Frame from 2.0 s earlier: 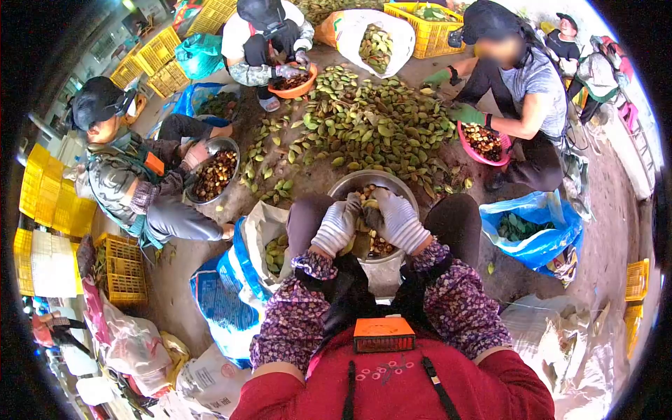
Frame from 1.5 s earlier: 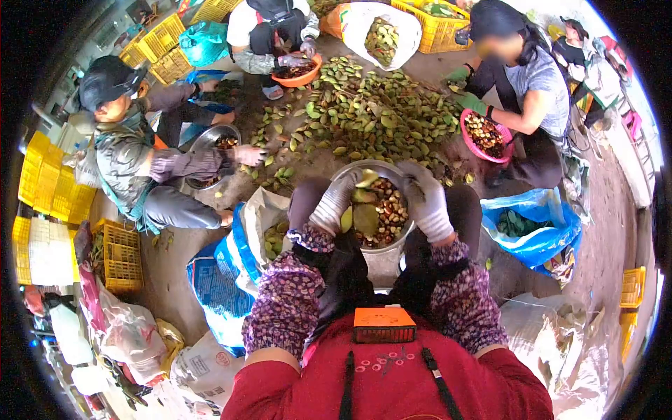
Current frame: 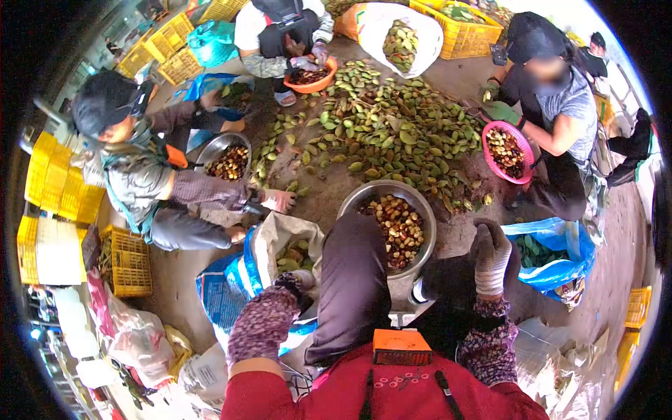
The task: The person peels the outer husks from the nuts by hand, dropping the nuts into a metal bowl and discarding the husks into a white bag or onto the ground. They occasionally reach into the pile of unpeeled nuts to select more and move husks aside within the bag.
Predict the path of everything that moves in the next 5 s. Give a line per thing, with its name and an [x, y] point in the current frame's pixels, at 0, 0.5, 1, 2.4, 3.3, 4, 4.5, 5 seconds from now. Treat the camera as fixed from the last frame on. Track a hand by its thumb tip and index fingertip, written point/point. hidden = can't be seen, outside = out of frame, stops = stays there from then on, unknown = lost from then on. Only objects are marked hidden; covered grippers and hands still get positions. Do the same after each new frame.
left hand: [319, 278]/[314, 271] [349, 177]/[347, 175] [367, 174]/[366, 168] [300, 265]/[298, 261] [360, 191]/[365, 194] [347, 211]/[342, 212] [342, 221]/[341, 223] [351, 205]/[352, 206]
right hand: [484, 225]/[477, 226] [488, 221]/[483, 222] [463, 225]/[458, 229] [504, 220]/[505, 207] [426, 216]/[422, 205] [392, 176]/[387, 177] [387, 181]/[382, 178] [424, 178]/[423, 175]

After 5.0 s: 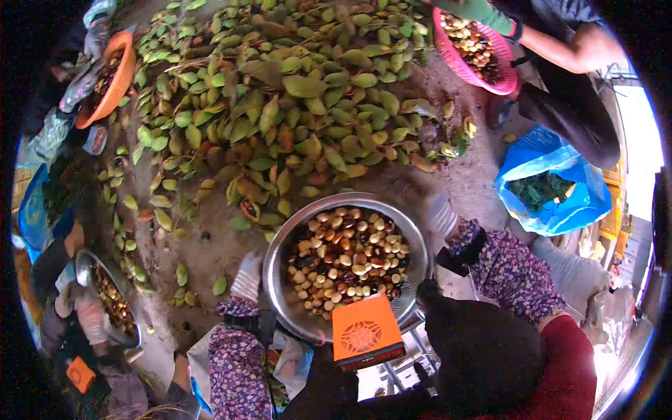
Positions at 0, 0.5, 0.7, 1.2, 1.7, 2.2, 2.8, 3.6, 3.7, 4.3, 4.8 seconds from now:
orange-brown nut pod: hidden [250, 190] [250, 190] [250, 190] [271, 226] [311, 263] [321, 282] hidden hidden hidden hidden
left hand: [273, 263]/[274, 258] [243, 220]/[236, 223] [248, 202]/[234, 211] [246, 211]/[233, 212] [270, 237]/[259, 228] [306, 276]/[308, 266] [309, 276]/[322, 269] [327, 279]/[325, 263] [321, 283]/[323, 263] [317, 270]/[314, 250] [325, 286]/[319, 267]
right hand: [395, 193]/[389, 181] [394, 164]/[396, 151] [377, 165]/[374, 143] [323, 250]/[309, 236] [293, 240]/[292, 233] [326, 259]/[320, 243] [329, 294]/[314, 276] [329, 285]/[317, 270] [326, 289]/[319, 275] [340, 267]/[333, 256] [348, 285]/[331, 267]

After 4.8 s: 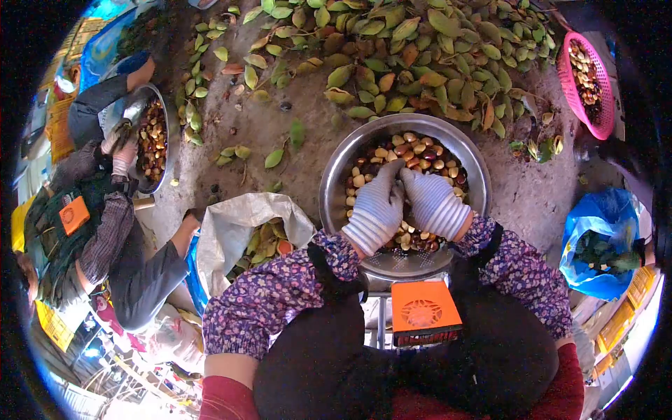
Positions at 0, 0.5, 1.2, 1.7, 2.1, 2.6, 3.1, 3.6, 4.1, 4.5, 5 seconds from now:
yellow-brown nut pod: [338, 96] [338, 96] [338, 96] [332, 100] [390, 128] [403, 177] [390, 197] [379, 215] [340, 219] hidden hidden
left hand: [396, 186]/[398, 168] [378, 172]/[385, 162] [343, 110]/[341, 103] [323, 111]/[317, 100] [381, 150]/[376, 140] [387, 154]/[390, 156] [387, 179]/[382, 181] [366, 217]/[362, 212] [333, 214]/[332, 210] [279, 281]/[273, 273] [336, 85]/[323, 74]
right hand: [411, 202]/[406, 176] [397, 211]/[395, 185] [414, 186]/[413, 164] [412, 171]/[412, 167] [421, 142]/[408, 140] [412, 185]/[411, 169] [404, 198]/[401, 179] [397, 231]/[391, 220] [418, 229]/[408, 221] [455, 180]/[450, 176] [451, 180]/[448, 174]

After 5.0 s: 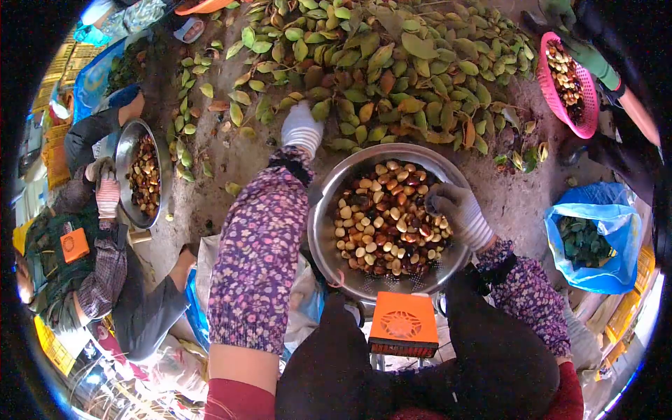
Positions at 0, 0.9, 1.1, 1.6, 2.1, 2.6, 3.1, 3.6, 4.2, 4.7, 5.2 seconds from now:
light green nut pod: [321, 109] [401, 196] [415, 195] [410, 202] [401, 186] [400, 189] [382, 190] hidden hidden hidden hidden
cluster of green nut pods: hidden hidden hidden hidden hidden [382, 133] [382, 133] [382, 133] [361, 129] [276, 162] [393, 258]
left hand: [318, 118]/[305, 108] [377, 190]/[383, 195] [401, 202]/[396, 192] [389, 195]/[394, 197] [387, 198]/[389, 196] [400, 196]/[392, 192] [375, 172]/[385, 174] [333, 141]/[355, 127] [352, 134]/[350, 115] [287, 140]/[313, 128] [382, 209]/[407, 199]
right hand: [434, 205]/[430, 200] [402, 209]/[399, 187] [425, 215]/[409, 187] [408, 215]/[407, 197] [406, 216]/[406, 191] [399, 210]/[390, 204] [384, 211]/[387, 211] [401, 226]/[404, 214] [397, 214]/[401, 214] [402, 193]/[403, 181] [395, 211]/[394, 184]

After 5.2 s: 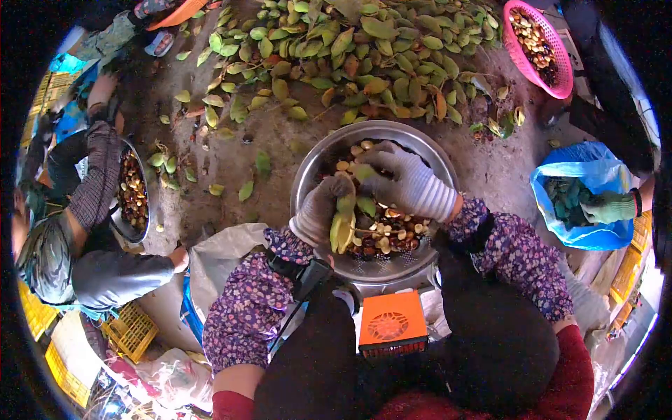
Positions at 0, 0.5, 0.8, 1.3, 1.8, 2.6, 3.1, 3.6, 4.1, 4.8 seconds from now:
cluster of green nut pods: [351, 207] [364, 200] [368, 201] [359, 209] [357, 202] [348, 210] [358, 210] [363, 217] [287, 259] hidden
small green nut pod: hidden hidden hidden hidden hidden hidden hidden hidden [395, 176] [380, 190]
left hand: [350, 178]/[377, 167] [356, 177]/[362, 175] [370, 180]/[375, 175] [372, 197]/[371, 187] [379, 206]/[369, 187] [374, 205]/[367, 186] [378, 217]/[367, 195] [382, 232]/[377, 210] [307, 259]/[298, 241] [385, 210]/[375, 190]
right hand: [369, 183]/[366, 157] [401, 158]/[376, 171] [386, 184]/[380, 180] [391, 205]/[390, 191] [382, 190]/[374, 194] [386, 200]/[386, 190] [365, 215]/[365, 201] [371, 221]/[367, 209] [411, 162]/[403, 166] [389, 182]/[383, 175]

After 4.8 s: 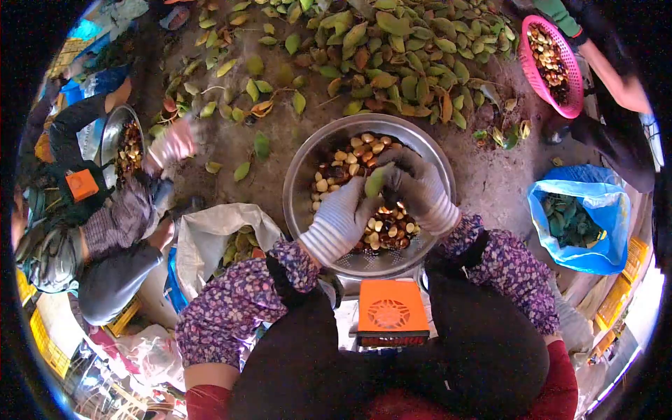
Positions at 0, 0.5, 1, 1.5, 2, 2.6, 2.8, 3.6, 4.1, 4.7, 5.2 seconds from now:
small green nut pod: [375, 182] [369, 179] [368, 187] [361, 200] [354, 209] [368, 185] [363, 192] hidden hidden hidden hidden
dark green nut pod: [261, 145] [261, 145] [261, 145] [261, 145] [261, 145] [261, 145] [261, 145] [261, 145] [259, 136] [360, 181] [354, 186]
left hand: [377, 202]/[370, 182] [366, 187]/[374, 193] [351, 173]/[368, 185] [346, 182]/[359, 191] [353, 201]/[354, 210] [363, 197]/[355, 193] [358, 197]/[352, 193] [252, 281]/[243, 278] [263, 141]/[254, 133] [359, 193]/[353, 175] [335, 173]/[341, 169]
right hand: [384, 175]/[380, 167] [372, 178]/[370, 167] [377, 189]/[364, 174] [381, 209]/[362, 184] [379, 222]/[364, 205] [396, 207]/[396, 199] [401, 201]/[402, 191] [376, 247]/[359, 233] [380, 204]/[372, 186] [358, 180]/[366, 180] [368, 186]/[363, 166]

